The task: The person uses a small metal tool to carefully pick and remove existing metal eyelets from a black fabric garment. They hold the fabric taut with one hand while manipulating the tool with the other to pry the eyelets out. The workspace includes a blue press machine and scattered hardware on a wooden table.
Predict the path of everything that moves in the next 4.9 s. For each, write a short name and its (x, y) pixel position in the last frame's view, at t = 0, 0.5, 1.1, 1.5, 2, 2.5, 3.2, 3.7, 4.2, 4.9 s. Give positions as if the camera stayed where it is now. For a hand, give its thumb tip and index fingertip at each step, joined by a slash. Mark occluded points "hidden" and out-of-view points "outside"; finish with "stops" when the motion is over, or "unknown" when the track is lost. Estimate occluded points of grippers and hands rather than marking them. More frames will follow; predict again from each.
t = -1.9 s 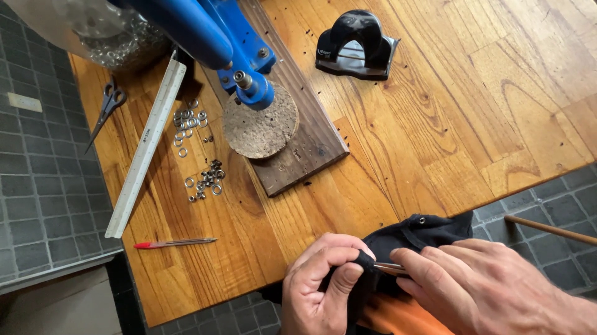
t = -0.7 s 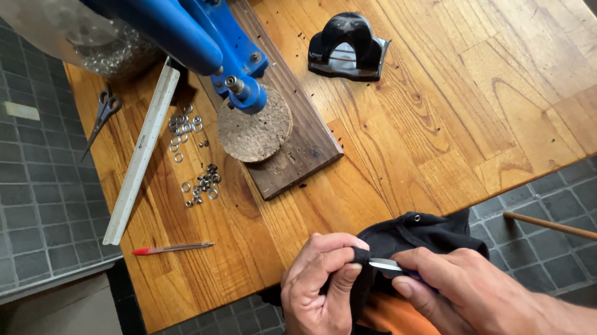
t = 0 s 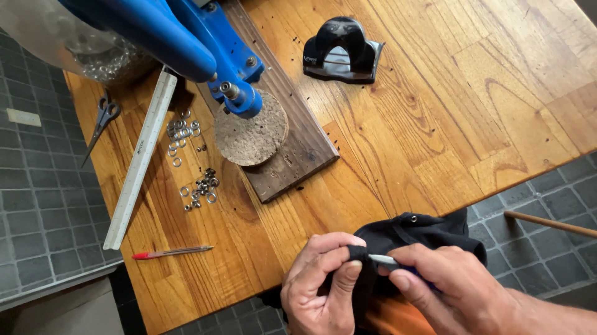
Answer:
black fabric garment: (381, 244) (380, 244) (382, 241) (382, 238) (382, 241) (380, 244) (378, 246) (378, 246) (376, 243) (381, 277)
metal thread snips with blue handle: (396, 263) (395, 265) (394, 263) (398, 260) (395, 265) (392, 266) (393, 270) (389, 267) (393, 268) (375, 220)
left hand: (355, 261)/(363, 258) (357, 263)/(362, 255) (361, 261)/(365, 253) (362, 260)/(365, 255) (356, 260)/(365, 259) (352, 261)/(361, 258) (348, 262)/(363, 262) (347, 263)/(358, 257) (347, 261)/(359, 264) (345, 284)/(360, 275)
right hand: (398, 281)/(386, 272) (397, 287)/(386, 265) (395, 282)/(391, 259) (398, 279)/(391, 259) (394, 281)/(394, 260) (391, 273)/(392, 259) (395, 284)/(393, 256) (391, 279)/(394, 252) (394, 286)/(386, 255) (381, 234)/(359, 238)

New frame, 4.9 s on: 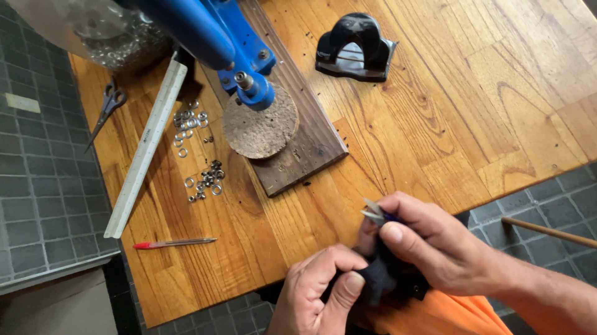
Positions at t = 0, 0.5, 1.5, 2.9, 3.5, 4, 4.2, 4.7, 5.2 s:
black fabric garment: (390, 274) (388, 262) (386, 248) (388, 243) (383, 251) (375, 266) stops
metal thread snips with blue handle: (384, 217) (423, 206) (406, 273) (405, 260) (405, 268) (431, 323) (423, 325) (409, 284) (401, 285)
left hand: (357, 277)/(368, 271) (362, 276)/(370, 275) (372, 262)/(369, 259) (371, 260)/(369, 256) (370, 276)/(366, 256) (359, 288)/(364, 285) (358, 290)/(355, 301) (362, 294)/(363, 304) (371, 290)/(357, 301)
right hand: (391, 231)/(367, 234) (424, 220)/(402, 202) (413, 285)/(407, 239) (415, 277)/(405, 239) (428, 277)/(399, 271) (446, 331)/(409, 287) (427, 327)/(406, 289) (417, 298)/(396, 255) (417, 295)/(396, 261)

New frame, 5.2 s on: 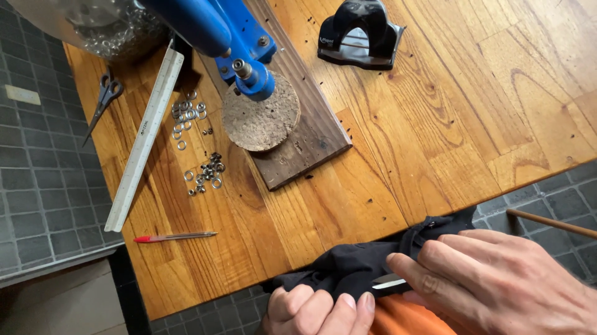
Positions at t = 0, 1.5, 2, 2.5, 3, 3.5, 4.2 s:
black fabric garment: (371, 263) (369, 262) (373, 260) (381, 262) (393, 267) (388, 264) (382, 259)
metal thread snips with blue handle: (399, 284) (401, 281) (402, 274) (421, 250) (433, 246) (433, 177) (434, 182)
left hand: (369, 287)/(354, 300) (369, 292)/(373, 297) (382, 280)/(383, 286) (378, 275)/(379, 287) (361, 277)/(365, 259) (319, 267)/(319, 278) (321, 282)/(335, 282)
right hand: (415, 294)/(394, 259) (408, 292)/(390, 259) (408, 283)/(397, 251) (430, 268)/(412, 232) (429, 262)/(420, 226) (433, 192)/(415, 172) (423, 196)/(425, 169)

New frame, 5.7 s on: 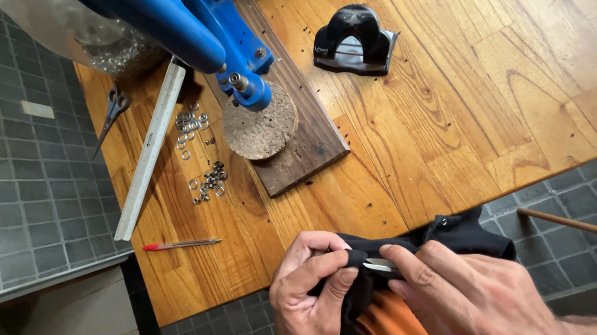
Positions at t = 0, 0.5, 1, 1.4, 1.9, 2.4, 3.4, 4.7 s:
left hand: (352, 267)/(352, 260) (354, 265)/(354, 259) (353, 268)/(355, 259) (350, 268)/(357, 260) (349, 271)/(356, 261) (350, 270)/(356, 261) (357, 268)/(360, 259) (362, 265)/(366, 254)
right hand: (395, 283)/(392, 247) (400, 272)/(389, 242) (399, 275)/(391, 246) (394, 259)/(391, 238) (389, 262)/(388, 241) (389, 270)/(385, 243) (394, 282)/(383, 245) (398, 278)/(383, 241)

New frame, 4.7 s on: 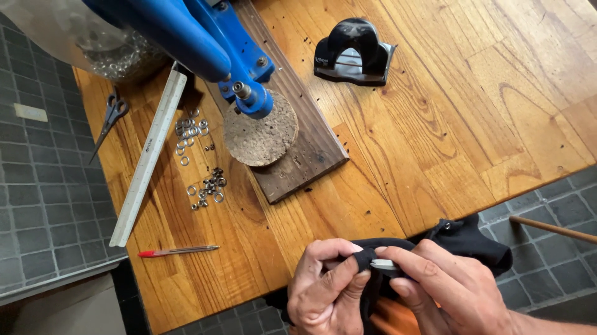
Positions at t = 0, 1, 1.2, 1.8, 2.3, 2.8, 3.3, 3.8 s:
black fabric garment: (370, 248) (365, 244) (370, 260) (374, 284) (387, 275) (397, 278) (381, 257) (386, 236)
metal thread snips with blue handle: (392, 266) (386, 257) (387, 252) (362, 212) (460, 177) (444, 190) (433, 183) (413, 175)
left hand: (364, 268)/(368, 257) (363, 266)/(366, 253) (362, 266)/(365, 253) (330, 288)/(345, 274) (322, 277)/(316, 281) (325, 304)/(341, 291) (324, 259)/(343, 251) (350, 247)/(360, 243)
right hand: (400, 281)/(385, 245) (392, 272)/(383, 235) (398, 264)/(385, 238) (374, 223)/(356, 223) (456, 191)/(441, 185) (442, 202)/(424, 187) (417, 194)/(421, 173) (402, 186)/(405, 161)

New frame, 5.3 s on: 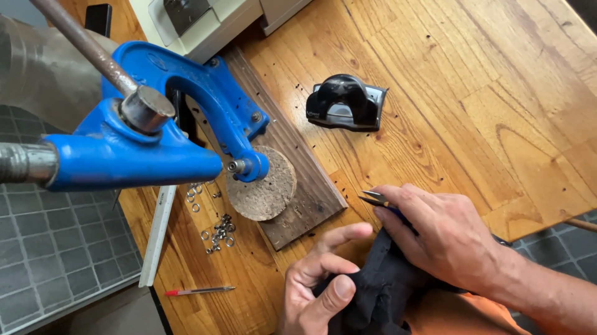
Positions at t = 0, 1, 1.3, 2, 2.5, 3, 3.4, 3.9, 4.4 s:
black fabric garment: (387, 277) (370, 288) (369, 289) (372, 291) (372, 290) (370, 290) (367, 296) (367, 298) (366, 302)
metal thread snips with blue handle: (387, 205) (392, 275) (392, 276) (385, 279) (385, 276) (384, 275) (395, 285) (392, 284) (388, 283)
left hand: (349, 284)/(361, 279) (344, 276)/(353, 270) (345, 276)/(356, 271) (349, 279)/(361, 270) (349, 277)/(362, 270) (348, 275)/(362, 272) (346, 278)/(353, 273) stops
right hand: (381, 216)/(377, 190) (394, 294)/(391, 252) (395, 292)/(389, 254) (398, 286)/(388, 259) (397, 292)/(389, 262) (396, 289)/(389, 258) (401, 307)/(399, 270) (396, 304)/(391, 269) (391, 298)/(378, 272)

